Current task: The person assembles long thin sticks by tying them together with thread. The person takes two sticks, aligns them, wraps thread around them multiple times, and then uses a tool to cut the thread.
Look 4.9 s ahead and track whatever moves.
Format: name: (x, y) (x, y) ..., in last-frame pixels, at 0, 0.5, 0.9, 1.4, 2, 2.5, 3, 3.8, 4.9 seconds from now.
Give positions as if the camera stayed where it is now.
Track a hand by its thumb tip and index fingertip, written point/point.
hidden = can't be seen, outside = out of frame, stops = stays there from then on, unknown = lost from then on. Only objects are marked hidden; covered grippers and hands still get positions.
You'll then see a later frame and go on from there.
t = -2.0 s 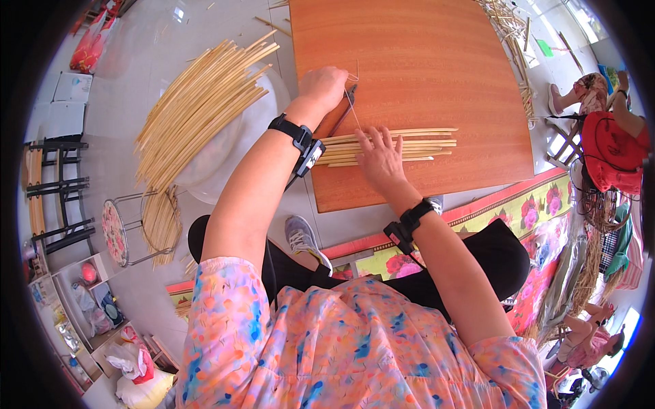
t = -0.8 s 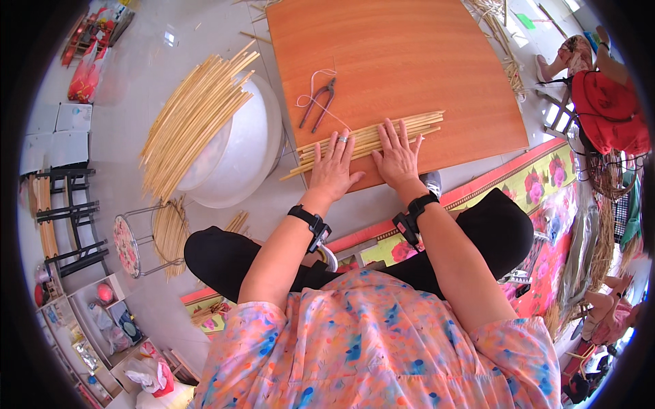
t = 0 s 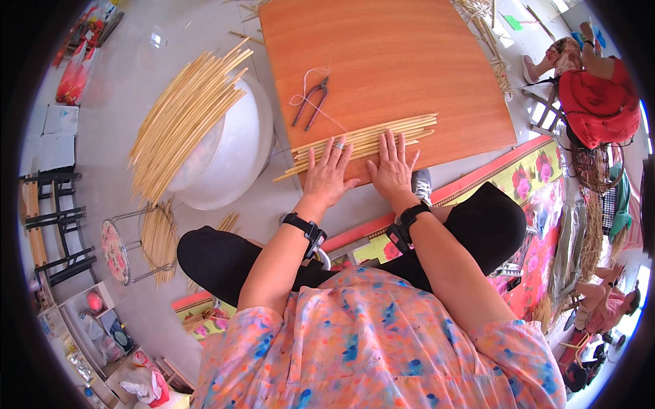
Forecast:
right hand: (370, 161)/(384, 135) (368, 157)/(375, 131) (359, 167)/(367, 137) (356, 171)/(366, 141) (360, 170)/(365, 143) (367, 163)/(368, 155) (367, 159)/(369, 140) unknown

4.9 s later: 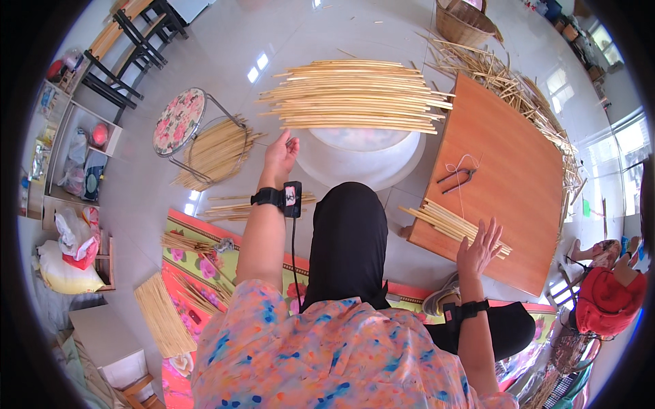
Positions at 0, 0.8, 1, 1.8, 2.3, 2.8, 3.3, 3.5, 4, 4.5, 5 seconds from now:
pair of long straw sticks: hidden (364, 128) (363, 126) (471, 220) (497, 234) (536, 215) (548, 223) (549, 223) (550, 212) (537, 207) (535, 207)
needle with white thread: (456, 169) (456, 169) (456, 169) (456, 169) (456, 169) (456, 169) (442, 202) (442, 201) (515, 187) (519, 197) (524, 206)
left hand: (286, 128)/(287, 135) (297, 119)/(297, 124) (294, 118)/(294, 122) (417, 164)/(419, 158) (470, 185)/(470, 183) (460, 165)/(454, 162) (466, 166)/(462, 162) (468, 159)/(464, 158) (516, 163)/(520, 157) (525, 193)/(520, 197) (513, 216)/(519, 207)
right hand: (467, 241)/(482, 221) (455, 239)/(457, 226) (454, 240)/(458, 225) (471, 224)/(468, 222) (496, 237)/(490, 244) (536, 216)/(529, 222) (548, 225)/(543, 229) (550, 223)/(543, 226) (551, 214)/(542, 214) (538, 206)/(527, 205) (535, 205)/(526, 204)

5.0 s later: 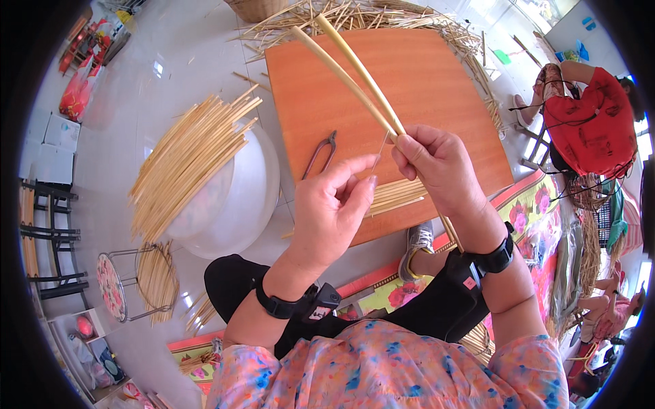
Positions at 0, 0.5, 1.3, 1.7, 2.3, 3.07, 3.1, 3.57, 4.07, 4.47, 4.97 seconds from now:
pair of long straw sticks: (400, 138) (402, 137) (400, 137) (400, 137) (398, 138) (379, 146) (379, 146) (389, 152) stops
needle with white thread: (380, 153) (383, 154) (381, 153) (381, 154) (379, 154) (372, 144) (372, 143) (381, 139) stops
left hand: (370, 181)/(374, 160) (365, 181)/(370, 168) (362, 179)/(369, 166) (363, 181)/(368, 167) (365, 177)/(371, 170) (361, 160)/(365, 156) (361, 160)/(364, 156) (369, 167)/(370, 162) stops
right hand: (398, 137)/(386, 145) (401, 134)/(389, 142) (399, 133)/(387, 144) (400, 135)/(387, 144) (393, 139)/(388, 144) (379, 145)/(369, 149) (381, 142)/(369, 146) (393, 134)/(380, 140) (392, 135)/(382, 141) (393, 136)/(383, 141) (393, 139)/(388, 133)

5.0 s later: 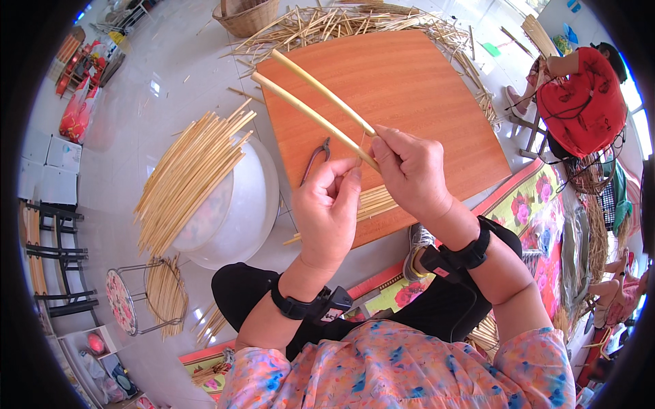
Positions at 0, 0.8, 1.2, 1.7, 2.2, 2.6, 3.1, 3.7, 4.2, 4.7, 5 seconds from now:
pair of long straw sticks: (377, 151) (363, 148) (363, 141) (354, 143) (351, 148) (365, 151) (385, 153) (403, 137) (406, 139) (399, 156) (404, 158)
red-handled pliers: (318, 156) (318, 156) (318, 156) (318, 156) hidden hidden hidden (321, 155) (302, 158) (346, 158) (354, 158)
needle with white thread: (362, 141) (352, 144) (356, 146) (347, 138) (344, 131) (343, 159) (344, 171) (366, 151) (375, 150) (361, 164) (361, 167)
left hand: (356, 169)/(358, 167) (345, 158)/(350, 158) (350, 160)/(355, 157) (343, 154)/(348, 156) (340, 144)/(329, 146) (325, 144)/(315, 138) (342, 131)/(335, 131) (318, 174)/(309, 169) (307, 167)/(309, 175) (320, 186)/(314, 178) (321, 194)/(313, 181)
right hand: (377, 140)/(372, 134) (360, 152)/(361, 132) (364, 151)/(363, 125) (355, 154)/(352, 128) (359, 162)/(350, 136) (364, 158)/(358, 140) (366, 155)/(367, 147) (398, 142)/(398, 135) (393, 143)/(396, 136) (376, 157)/(380, 150) (373, 158)/(377, 153)

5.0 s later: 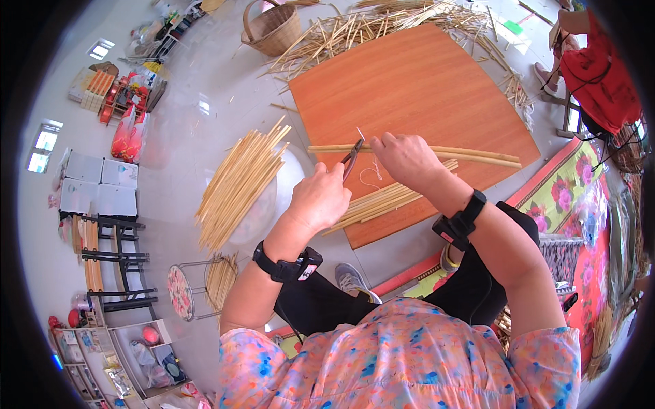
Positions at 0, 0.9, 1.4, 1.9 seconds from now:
pair of long straw sticks: (411, 151) (405, 146) (406, 133) (416, 132)
red-handled pliers: (351, 157) (339, 154) (345, 129) (358, 131)
needle with white thread: (372, 164) (367, 167) (362, 155) (368, 158)
left hand: (340, 189)/(334, 179) (339, 169)/(332, 175) (343, 138)/(340, 142) (356, 140)/(350, 146)
right hand: (384, 154)/(386, 150) (379, 151)/(377, 146) (384, 137)/(379, 132) (397, 136)/(394, 133)

